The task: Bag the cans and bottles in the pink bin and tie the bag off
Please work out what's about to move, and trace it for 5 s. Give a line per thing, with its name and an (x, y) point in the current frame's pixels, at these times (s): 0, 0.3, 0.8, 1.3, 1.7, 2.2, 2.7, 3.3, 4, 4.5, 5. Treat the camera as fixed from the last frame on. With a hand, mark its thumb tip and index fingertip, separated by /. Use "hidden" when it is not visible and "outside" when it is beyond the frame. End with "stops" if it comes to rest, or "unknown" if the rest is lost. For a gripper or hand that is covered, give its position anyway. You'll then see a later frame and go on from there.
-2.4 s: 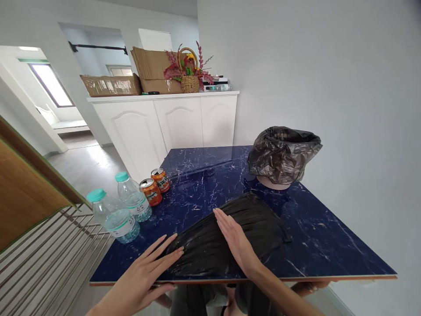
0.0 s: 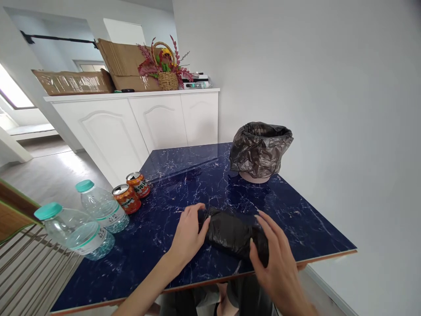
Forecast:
flat spare black bag: (232, 233) (247, 239) (244, 236) (237, 236) (227, 233) (237, 210) (237, 217) (235, 229) (292, 198) (289, 196) (285, 197)
left hand: (208, 217)/(208, 210) (223, 233)/(232, 213) (220, 233)/(228, 211) (215, 234)/(220, 213) (186, 251)/(188, 223) (186, 251)/(188, 223) (185, 249)/(189, 223) (185, 245)/(190, 224) stops
right hand: (252, 243)/(252, 217) (223, 244)/(220, 218) (224, 239)/(220, 217) (223, 242)/(221, 219) (220, 279)/(221, 246) (248, 228)/(249, 211) (241, 202)/(242, 203) (234, 227)/(234, 215) (282, 188)/(283, 189) (268, 192)/(269, 177) (270, 196)/(274, 182)

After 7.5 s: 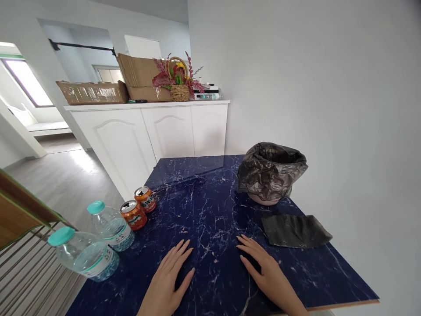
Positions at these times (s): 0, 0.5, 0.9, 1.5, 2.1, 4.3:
pink bin: (269, 183) (269, 183) (269, 183) (264, 183) (221, 235) (221, 228)
black bin liner bag: (271, 170) (271, 170) (271, 170) (262, 171) (219, 226) (227, 227)
right hand: (241, 258)/(235, 244) (242, 258)/(235, 245) (257, 224)/(251, 211) (266, 167)/(272, 166) (248, 232)/(250, 226) (255, 261)/(249, 258)

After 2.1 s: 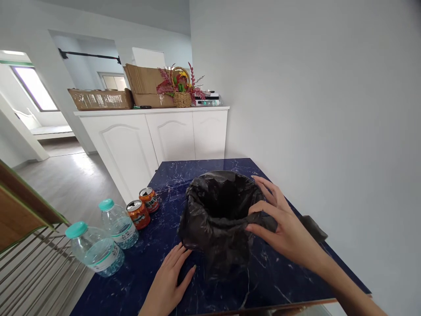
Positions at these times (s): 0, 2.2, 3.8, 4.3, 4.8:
clear bottle with teal cap: (97, 250) hidden (213, 224) (213, 224) hidden
clear bottle with teal cap: (120, 225) hidden hidden (223, 193) (236, 223)
right hand: (246, 224)/(248, 220) (254, 257)/(249, 255) stops

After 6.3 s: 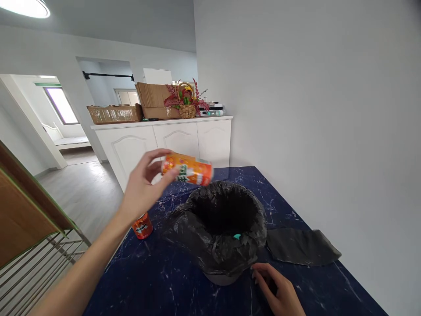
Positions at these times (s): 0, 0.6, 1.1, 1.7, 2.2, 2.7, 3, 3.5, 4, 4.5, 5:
black bin liner bag: (220, 230) (220, 230) (220, 230) (220, 230) (220, 230) (220, 230) (220, 230) (220, 230) (220, 230) (224, 235) (229, 209)
orange soda can: (187, 170) (217, 214) (217, 214) (217, 214) (217, 214) (217, 214) (217, 214) (217, 214) (217, 214) (217, 214) hidden
orange soda can: (141, 226) (141, 226) (146, 223) (154, 182) (230, 216) (230, 216) (230, 216) (230, 216) (230, 216) (230, 216) (233, 207)
left hand: (174, 168)/(165, 153) (168, 193)/(161, 183) (153, 217)/(151, 212) (150, 178)/(145, 169) (217, 195)/(222, 174) (163, 249)/(162, 231) (166, 261)/(163, 239) (166, 261)/(167, 243) (170, 253)/(178, 252) (186, 197)/(185, 200) (171, 170)/(159, 174)
right hand: (255, 273)/(251, 271) (256, 272)/(252, 271) (256, 273)/(251, 271) (255, 271)/(251, 271) (255, 271)/(250, 270) (255, 271)/(250, 271) (256, 271)/(251, 269) (255, 271)/(251, 270) (265, 252)/(257, 246) (266, 194)/(273, 207) (291, 168)/(287, 175)

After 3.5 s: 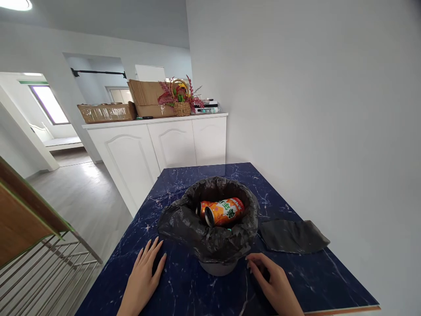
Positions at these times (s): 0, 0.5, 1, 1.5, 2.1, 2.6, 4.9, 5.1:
black bin liner bag: (212, 231) (212, 231) (216, 226) (218, 200) (222, 190) (222, 184) outside outside
orange soda can: (224, 212) (224, 212) (224, 212) (226, 201) hidden hidden hidden hidden
left hand: (164, 258)/(164, 241) (167, 249)/(174, 248) (180, 193)/(179, 196) (164, 167)/(152, 172) (177, 157)/(172, 156) (195, 146)/(190, 147) (56, 245)/(37, 254) (69, 263)/(59, 267)
right hand: (249, 262)/(246, 261) (258, 244)/(251, 238) (257, 188)/(265, 200) (279, 162)/(276, 169) (266, 154)/(275, 160) (256, 152)/(260, 155) (224, 236)/(229, 252) (226, 261)/(227, 272)

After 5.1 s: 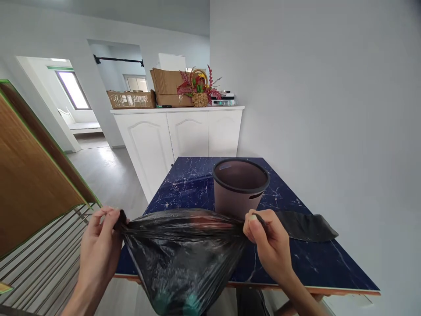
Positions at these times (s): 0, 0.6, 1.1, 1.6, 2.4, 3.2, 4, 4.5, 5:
black bin liner bag: (185, 255) (195, 263) (200, 266) (176, 269) (195, 279) (204, 265) (199, 266) (203, 276) (202, 277)
left hand: (125, 209)/(116, 211) (139, 244)/(128, 233) (156, 271)/(159, 254) (126, 264)/(140, 257) (184, 257)/(193, 249) (153, 224)/(145, 240) (153, 224)/(146, 240) (212, 249)/(199, 232) (197, 229)/(193, 226)
right hand: (249, 219)/(248, 228) (266, 223)/(259, 241) (266, 224)/(256, 253) (184, 298)/(197, 240) (195, 253)/(190, 247) (286, 291)/(271, 251) (251, 230)/(238, 245) (202, 232)/(202, 242) (207, 232)/(211, 249)

